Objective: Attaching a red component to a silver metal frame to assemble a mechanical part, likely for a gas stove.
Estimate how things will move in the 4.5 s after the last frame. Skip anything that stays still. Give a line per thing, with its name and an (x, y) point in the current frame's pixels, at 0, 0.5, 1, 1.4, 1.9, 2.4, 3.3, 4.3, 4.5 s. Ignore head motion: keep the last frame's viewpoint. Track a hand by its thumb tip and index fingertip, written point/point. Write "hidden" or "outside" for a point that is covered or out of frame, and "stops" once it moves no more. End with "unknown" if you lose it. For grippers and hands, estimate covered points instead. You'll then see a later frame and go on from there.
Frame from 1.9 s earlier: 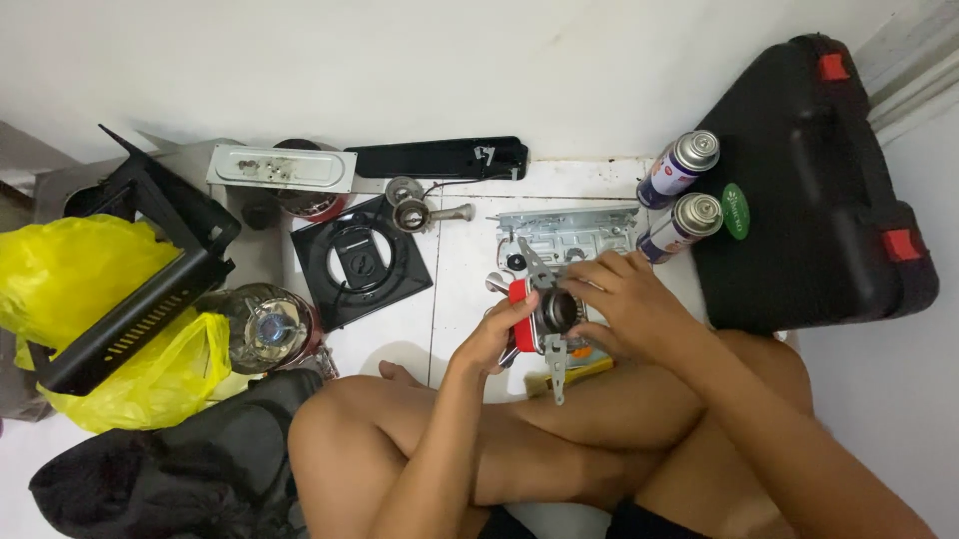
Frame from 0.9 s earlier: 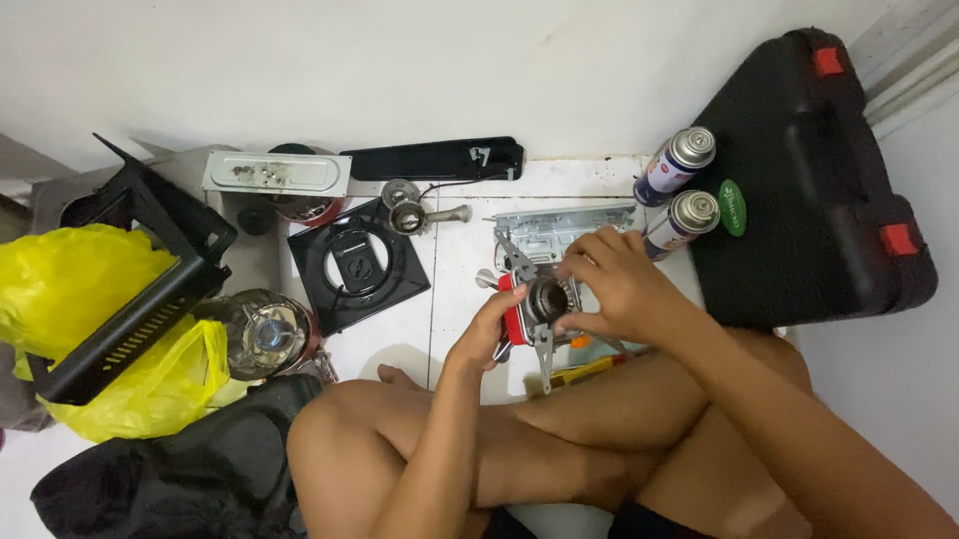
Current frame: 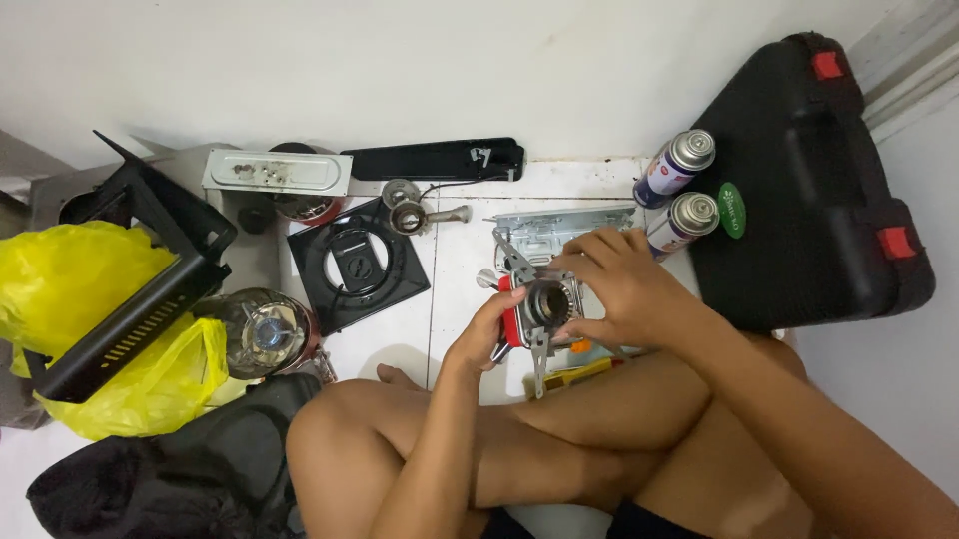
left hand: (519, 291)/(536, 296) (528, 294)/(543, 298) (525, 286)/(538, 293) (530, 287)/(538, 295) (526, 283)/(531, 293) (533, 282)/(537, 292) (537, 300)/(538, 303) (544, 291)/(540, 307) (550, 296)/(539, 313)
right hand: (553, 339)/(556, 268) (574, 332)/(550, 286) (567, 319)/(548, 279) (559, 326)/(555, 279) (555, 321)/(570, 283) (556, 331)/(544, 280) (558, 327)/(565, 283) (573, 329)/(566, 273) (567, 327)/(569, 288)

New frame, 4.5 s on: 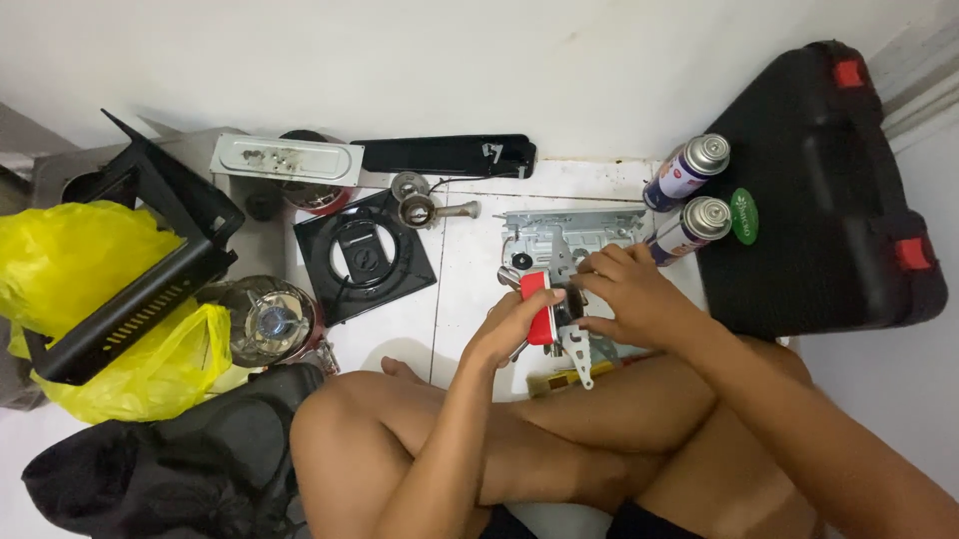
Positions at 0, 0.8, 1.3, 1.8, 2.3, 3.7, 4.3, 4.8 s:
right hand: (575, 326)/(578, 288) (575, 328)/(584, 294) (579, 322)/(584, 289) (569, 310)/(578, 289) (577, 300)/(586, 292) (574, 317)/(588, 295) (572, 322)/(597, 310) (576, 326)/(582, 291)

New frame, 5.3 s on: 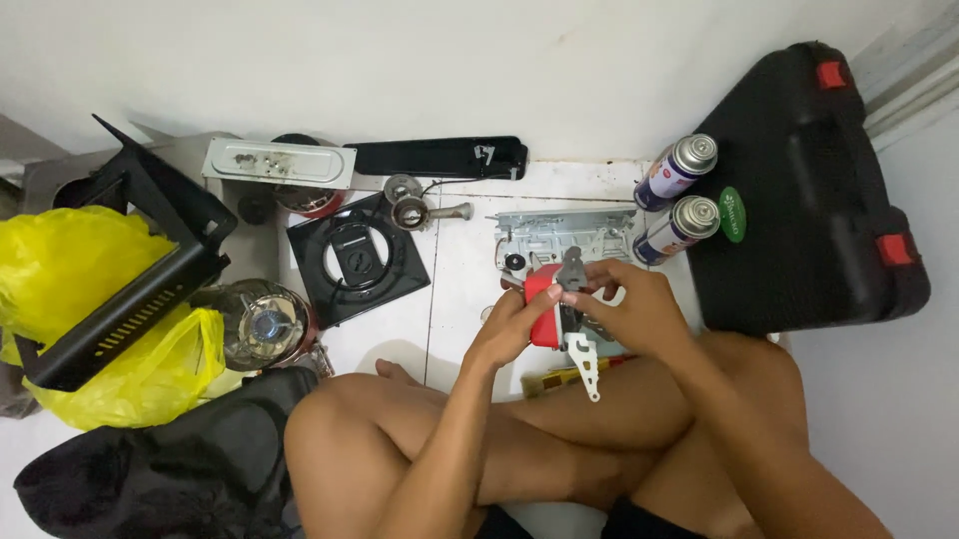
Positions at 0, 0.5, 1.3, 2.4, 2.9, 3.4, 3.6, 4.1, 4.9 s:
left hand: (560, 290)/(549, 319) (538, 276)/(543, 295) (546, 278)/(552, 298) (555, 281)/(547, 308) (557, 282)/(545, 309) (561, 282)/(546, 314) (561, 281)/(548, 310) (534, 287)/(547, 290) (517, 280)/(541, 290)
right hand: (572, 299)/(588, 276) (561, 310)/(570, 277) (584, 283)/(597, 289) (577, 294)/(586, 273) (568, 313)/(573, 282) (567, 308)/(579, 293) (565, 311)/(575, 290) (557, 303)/(579, 275) (572, 316)/(558, 277)

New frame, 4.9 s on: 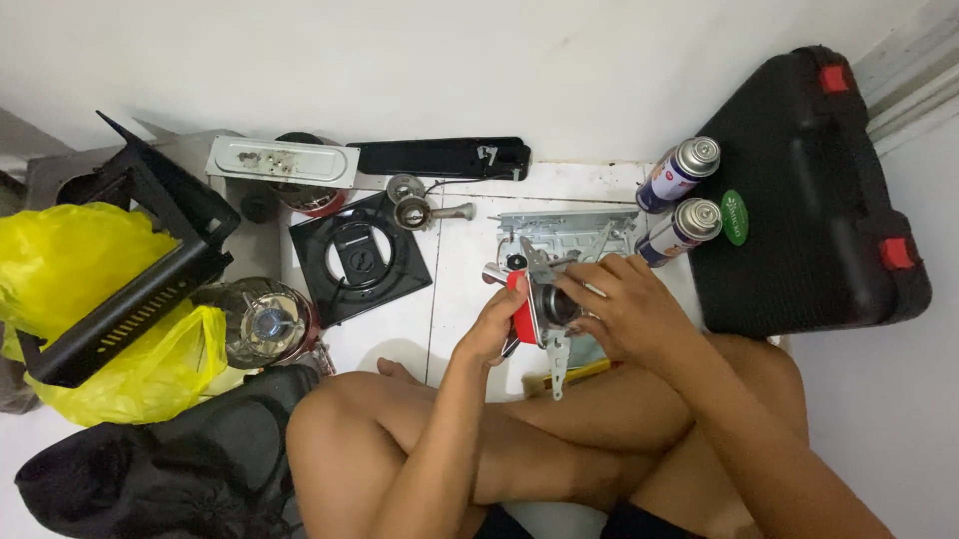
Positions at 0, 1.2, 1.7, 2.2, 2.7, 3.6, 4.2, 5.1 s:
red and silver portable gas stove: (544, 305) (585, 317) (569, 300) (541, 295) (543, 293) (603, 322) (590, 325) (592, 334)
left hand: (517, 281)/(541, 292) (621, 379)/(548, 247) (615, 340)/(512, 245) (582, 305)/(468, 249) (578, 311)/(474, 253) (563, 406)/(558, 267) (538, 377)/(558, 266) (542, 384)/(561, 272)
right hand: (573, 318)/(558, 279) (593, 288)/(580, 292) (587, 289)/(568, 283) (580, 338)/(607, 286) (551, 316)/(570, 265) (629, 339)/(628, 277) (579, 347)/(601, 277) (648, 354)/(614, 289)

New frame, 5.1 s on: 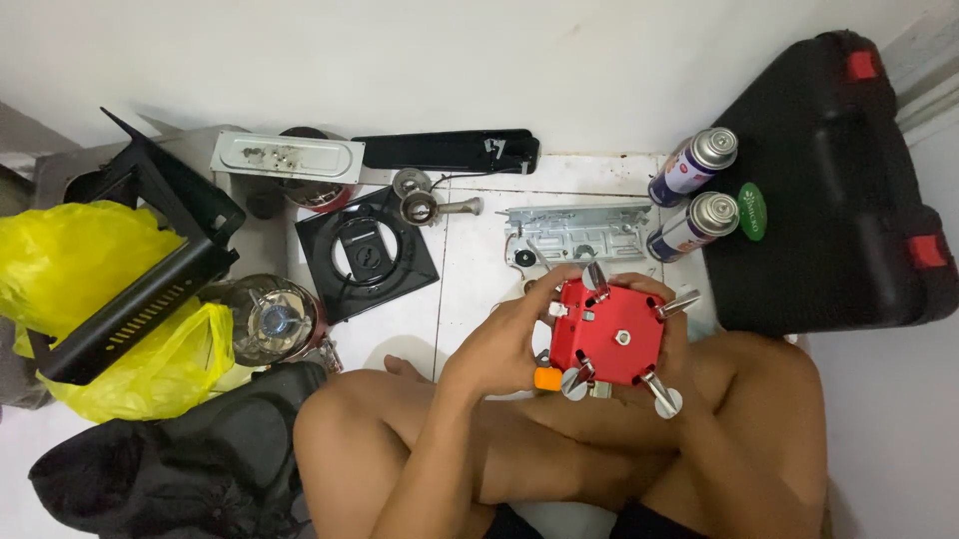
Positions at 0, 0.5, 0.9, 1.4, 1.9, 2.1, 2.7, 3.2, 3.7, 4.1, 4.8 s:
red and silver portable gas stove: (607, 332) (611, 330) (594, 311) (579, 300) (573, 298) (582, 309) (554, 302) (539, 319) stops
left hand: (554, 383)/(575, 268) (560, 383)/(573, 270) (569, 374)/(558, 262) (546, 357)/(538, 273) (540, 360)/(531, 276) (540, 355)/(525, 250) (521, 295)/(557, 291) (509, 327)/(535, 241) (545, 332)/(542, 255) (534, 325)/(551, 270) (552, 332)/(542, 257)
right hand: (665, 354)/(630, 287) (597, 353)/(638, 284) (616, 309)/(614, 275) (601, 340)/(602, 250) (599, 336)/(600, 257) (582, 373)/(603, 268) (590, 336)/(551, 320) (591, 317)/(610, 297) (556, 318)/(585, 319) (565, 345)/(572, 297) (578, 332)/(573, 288)

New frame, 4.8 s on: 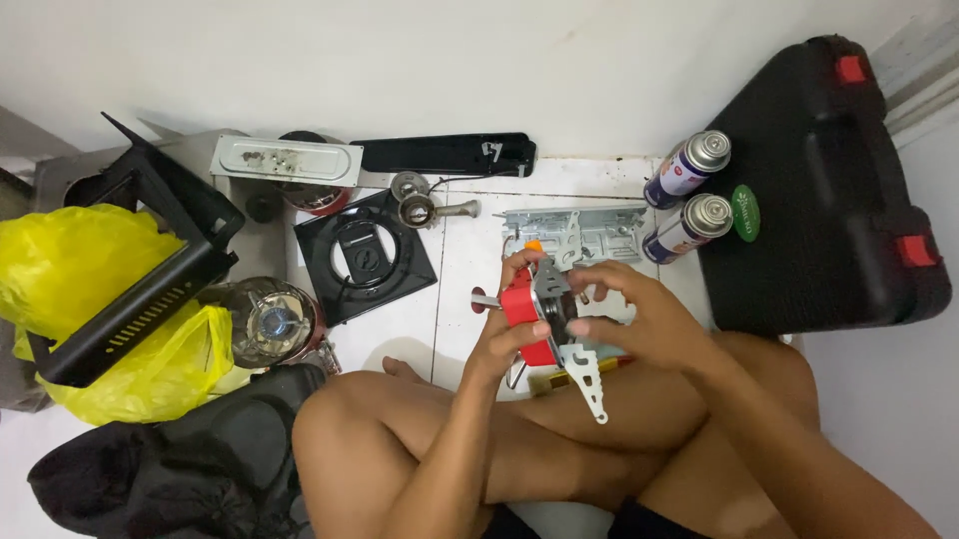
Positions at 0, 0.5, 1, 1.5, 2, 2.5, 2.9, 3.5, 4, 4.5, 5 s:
red and silver portable gas stove: (541, 317) (543, 317) (542, 316) (542, 318) (548, 317) (557, 319) (555, 319) (555, 316) (560, 318) (560, 313) (553, 314)
left hand: (547, 327)/(538, 252) (549, 328)/(539, 254) (545, 328)/(535, 254) (545, 330)/(541, 256) (551, 329)/(544, 254) (565, 339)/(549, 260) (565, 338)/(553, 256) (565, 336)/(553, 256) (553, 296)/(555, 254) (551, 284)/(546, 256) (551, 297)/(549, 248)
right hand: (574, 328)/(570, 283) (578, 310)/(586, 296) (572, 310)/(585, 312) (565, 337)/(570, 287) (570, 343)/(577, 289) (568, 335)/(584, 297) (570, 344)/(575, 294) (579, 323)/(585, 300) (576, 333)/(578, 295) stops

